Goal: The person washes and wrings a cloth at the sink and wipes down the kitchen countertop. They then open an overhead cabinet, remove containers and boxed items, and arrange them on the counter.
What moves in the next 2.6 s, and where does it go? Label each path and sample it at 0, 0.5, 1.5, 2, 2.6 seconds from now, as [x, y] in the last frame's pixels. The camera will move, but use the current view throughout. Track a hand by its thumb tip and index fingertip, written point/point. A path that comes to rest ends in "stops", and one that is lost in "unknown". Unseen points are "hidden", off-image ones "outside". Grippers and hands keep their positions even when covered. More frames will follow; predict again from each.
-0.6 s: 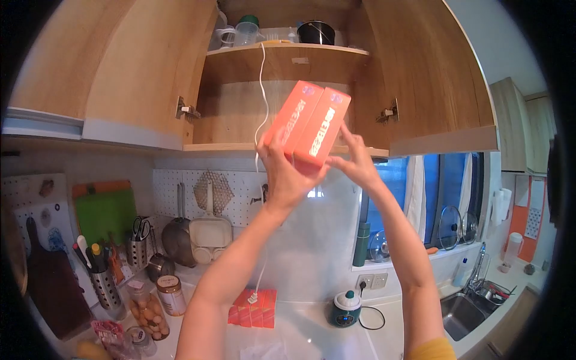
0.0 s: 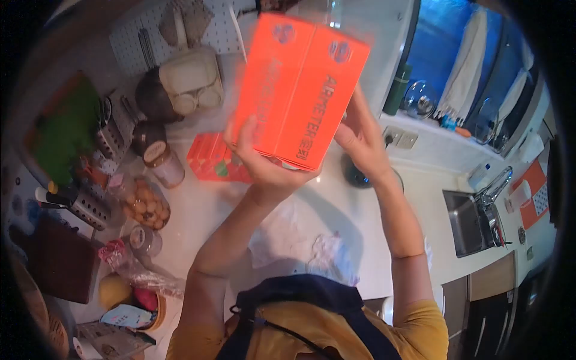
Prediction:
pair of orange Airmeter boxes: [299, 90] [248, 168] [192, 131] [237, 116] [240, 118]
left hand: [318, 152]/[252, 118] [257, 195]/[221, 175] [198, 148]/[172, 132] [246, 134]/[216, 114] [238, 127]/[211, 108]
right hand: [330, 131]/[350, 73] [261, 181]/[271, 152] [203, 139]/[213, 128] [251, 125]/[259, 115] [260, 125]/[259, 122]

